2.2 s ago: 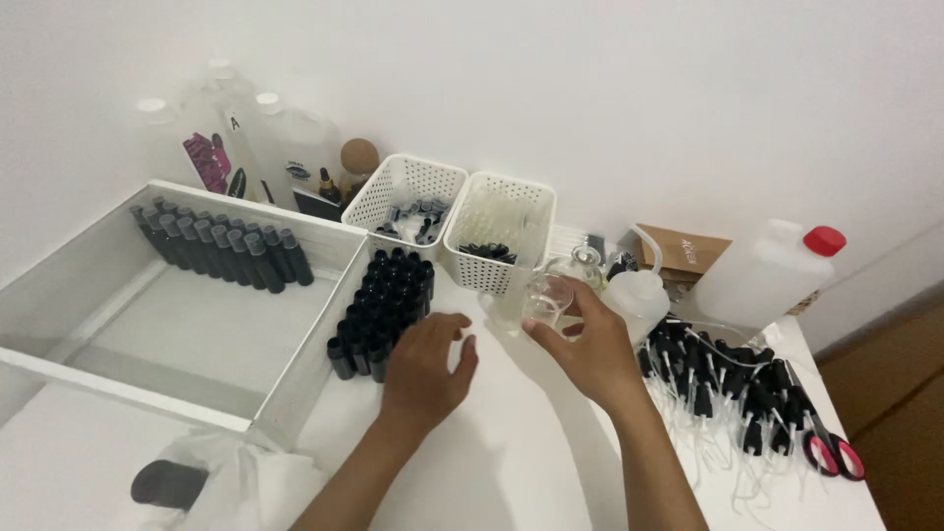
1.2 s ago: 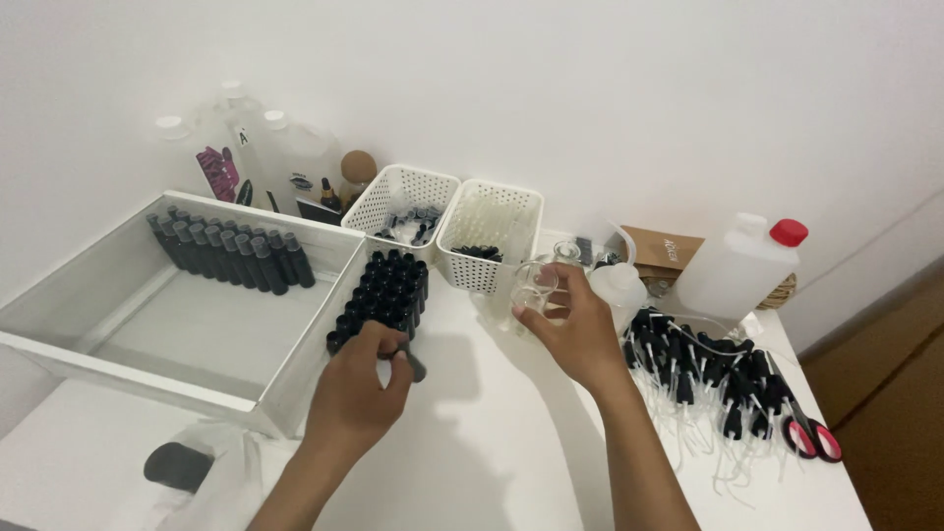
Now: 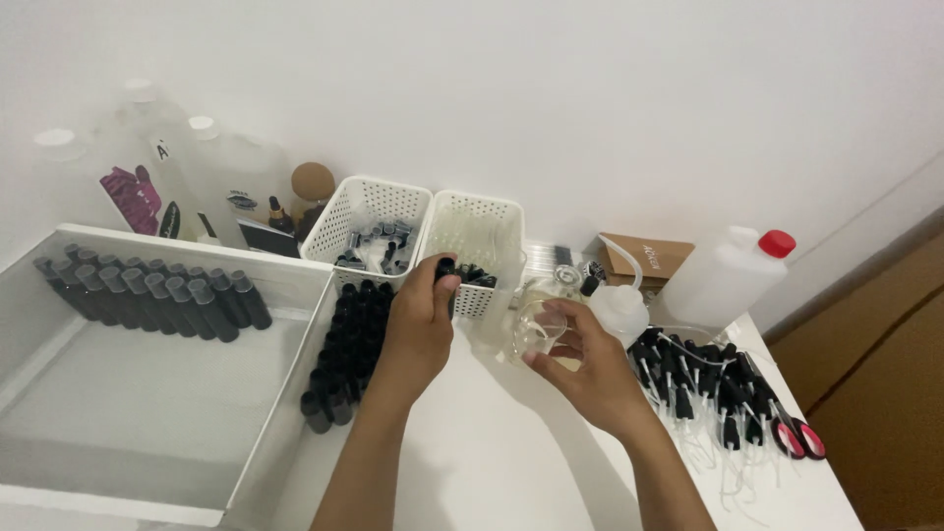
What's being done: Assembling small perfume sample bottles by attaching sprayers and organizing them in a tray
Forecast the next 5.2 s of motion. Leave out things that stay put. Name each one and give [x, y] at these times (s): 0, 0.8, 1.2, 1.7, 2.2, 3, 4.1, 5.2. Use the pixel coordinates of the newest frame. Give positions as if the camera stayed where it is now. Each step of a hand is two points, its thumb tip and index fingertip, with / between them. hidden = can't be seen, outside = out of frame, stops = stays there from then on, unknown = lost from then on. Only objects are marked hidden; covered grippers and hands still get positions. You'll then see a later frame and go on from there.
small clear glass beaker: [543, 330] [531, 333] [536, 331] [573, 298] [547, 248] [522, 245] [512, 238] [498, 233]
small black sample bottle: [447, 285] [438, 283] [448, 276] [465, 272] [492, 277] [485, 273] [478, 269] [468, 268]
left hand: [447, 269]/[452, 259] [436, 291]/[454, 276] [456, 288]/[450, 260] [470, 283]/[467, 246] [496, 292]/[493, 256] [485, 287]/[486, 254] [479, 282]/[480, 250] [468, 280]/[469, 249]
right hand: [529, 361]/[549, 306] [519, 358]/[534, 313] [521, 356]/[538, 308] [571, 324]/[598, 257] [547, 271]/[554, 212] [533, 263]/[515, 206] [526, 257]/[506, 205] [515, 257]/[493, 208]

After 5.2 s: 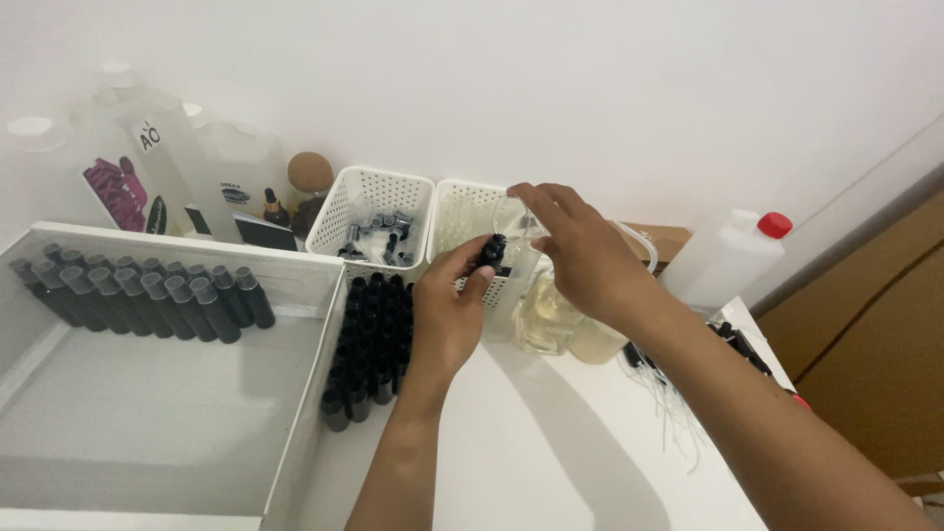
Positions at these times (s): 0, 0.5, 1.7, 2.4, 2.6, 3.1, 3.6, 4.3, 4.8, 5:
small clear glass beaker: [521, 220] [520, 220] [520, 219] [513, 219] [510, 221] [506, 220] [502, 221] [509, 215] [592, 363] [618, 436]
right hand: [539, 244]/[515, 194] [542, 244]/[515, 199] [544, 245]/[513, 199] [542, 245]/[507, 195] [545, 247]/[507, 198] [559, 249]/[504, 197] [557, 246]/[497, 197] [556, 229]/[476, 208] [579, 399]/[588, 349] [602, 458]/[609, 416]

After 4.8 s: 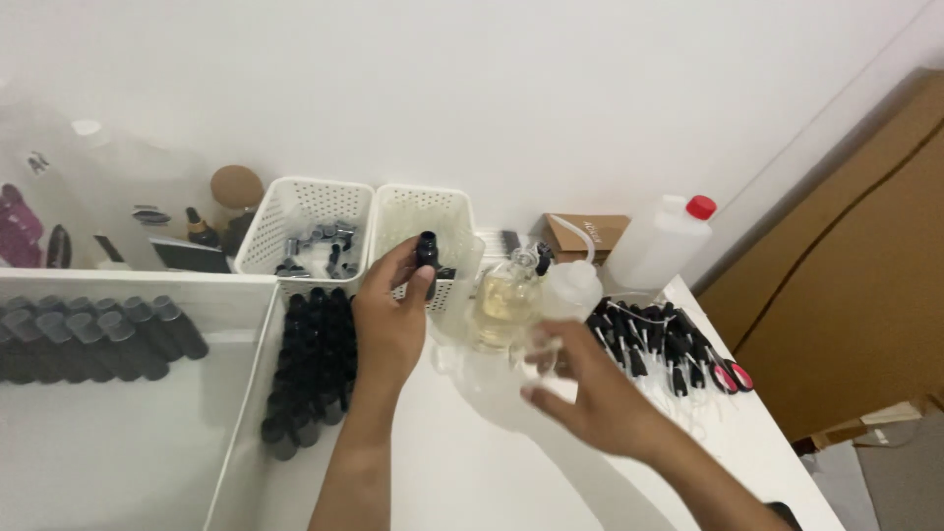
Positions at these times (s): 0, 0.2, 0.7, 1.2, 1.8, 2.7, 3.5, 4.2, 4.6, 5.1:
small clear glass beaker: [537, 355] [570, 423] [581, 428] [581, 428] [581, 428] [581, 428] hidden hidden hidden hidden
small black sample bottle: [425, 263] [428, 261] [414, 264] [416, 263] [434, 263] [445, 287] [437, 291] [440, 293] [451, 285] [475, 315]
black sprayer with dip tube: hidden hidden hidden [689, 332] [600, 271] [486, 262] [451, 254] [451, 255] [462, 241] [496, 257]
left hand: [425, 271]/[419, 240] [429, 267]/[418, 241] [416, 271]/[400, 241] [416, 268]/[403, 243] [439, 273]/[431, 244] [461, 283]/[466, 259] [426, 259]/[454, 267] [429, 256]/[461, 261] [451, 273]/[469, 270] [480, 285]/[490, 321]
right hand: [527, 392]/[532, 342] [557, 447]/[561, 404] [667, 376]/[660, 356] [679, 343]/[690, 319] [586, 285]/[609, 262] [478, 273]/[479, 253] [449, 260]/[442, 250] [452, 272]/[432, 257] [468, 262]/[435, 246] [505, 262]/[449, 265]

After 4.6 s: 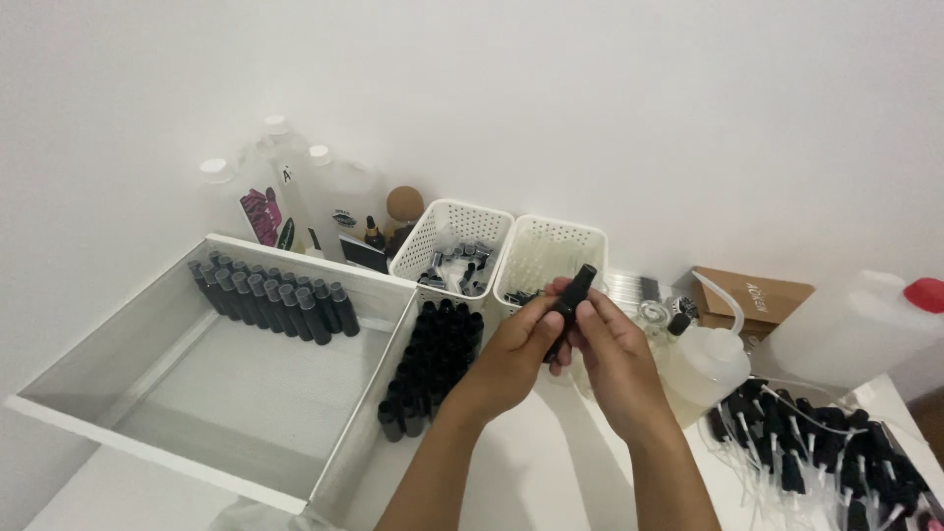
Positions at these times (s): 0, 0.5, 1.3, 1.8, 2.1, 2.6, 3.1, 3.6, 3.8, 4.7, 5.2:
small black sample bottle: [561, 324] [573, 358] [633, 282] [639, 270] [628, 274] [623, 276] [593, 281] [585, 285] [565, 289] [587, 325] [495, 319]
black sprayer with dip tube: [580, 283] [608, 306] [659, 225] [649, 211] [635, 215] [631, 216] [593, 224] [583, 230] [552, 236] [584, 294] [488, 277]
small clear cap: hidden hidden hidden hidden hidden hidden hidden [478, 224] [512, 213] [583, 286] [486, 263]
left hand: [561, 312]/[583, 313] [583, 331]/[588, 369] [618, 250]/[633, 237] [438, 260]/[443, 262] [452, 266]/[453, 265] [444, 262]/[447, 246] [444, 267]/[457, 262] [481, 228]/[481, 228] [511, 207]/[510, 202] [582, 299]/[577, 269] [497, 280]/[498, 259]
right hand: [581, 305]/[553, 283] [616, 313]/[560, 304] [646, 287]/[652, 243] [658, 286]/[633, 268] [646, 289]/[627, 269] [639, 292]/[621, 273] [604, 299]/[588, 279] [592, 302]/[584, 288] [571, 313]/[592, 291] [565, 322]/[572, 281] [559, 327]/[620, 249]

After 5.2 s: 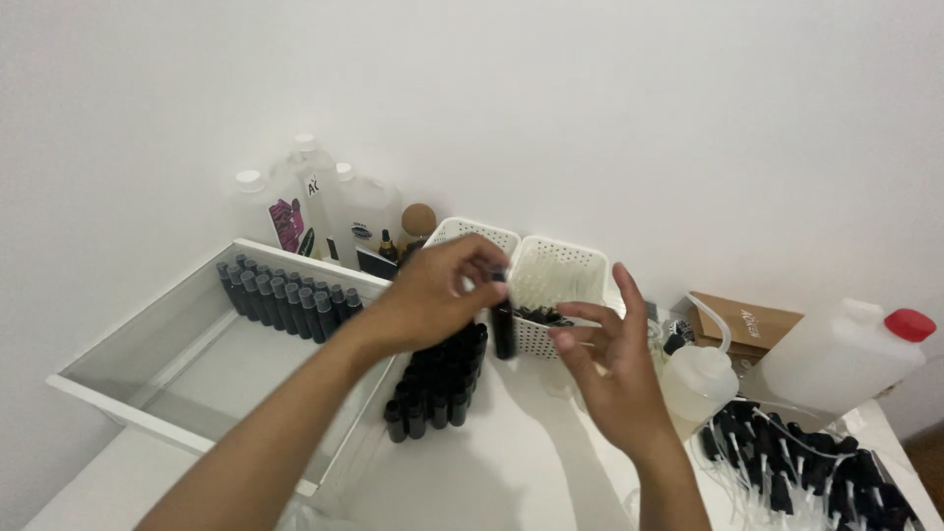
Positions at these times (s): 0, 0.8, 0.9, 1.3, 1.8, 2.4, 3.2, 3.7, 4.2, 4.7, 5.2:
small black sample bottle: [503, 327] [345, 333] stops
black sprayer with dip tube: [499, 288] [340, 309] stops
small clear cap: [497, 276] hidden hidden hidden [337, 307] stops
glass bottle of yellowish perfume: [636, 341] [636, 341] [636, 341] [636, 341] [636, 341] [636, 341] [582, 373] [570, 381] [581, 381] [567, 381] [576, 384]
clear plastic measuring cylinder: [575, 346] [575, 346] [575, 346] [575, 346] [575, 346] [567, 368] [557, 369] [557, 369] [565, 372] stops
left hand: [506, 291]/[508, 272] [335, 320]/[345, 309] [332, 320]/[345, 301] [341, 315]/[343, 302] [534, 426]/[533, 409] [554, 408]/[547, 392] [543, 412]/[537, 391] [540, 412]/[536, 397] [549, 414]/[547, 395] stops
right hand: [562, 335]/[620, 269] [573, 335]/[570, 301] [574, 335]/[572, 302] [584, 336]/[585, 296] [668, 338]/[680, 297] [647, 378]/[678, 336] [599, 391]/[658, 362] [579, 399]/[645, 364] [642, 399]/[726, 351] [610, 409]/[625, 335] [614, 402]/[621, 335]

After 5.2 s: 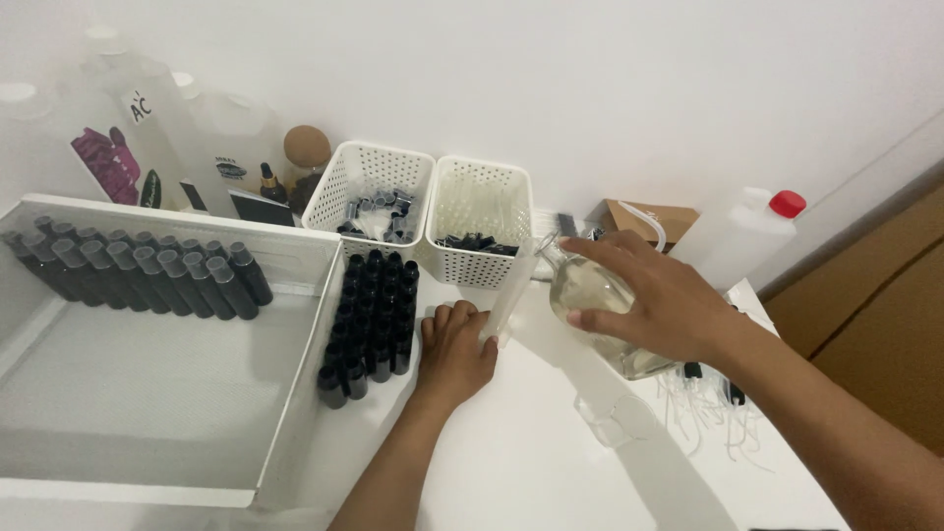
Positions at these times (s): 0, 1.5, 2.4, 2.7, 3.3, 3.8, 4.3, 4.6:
right hand: [569, 316]/[564, 247] [577, 308]/[566, 235] [580, 307]/[564, 233] stops

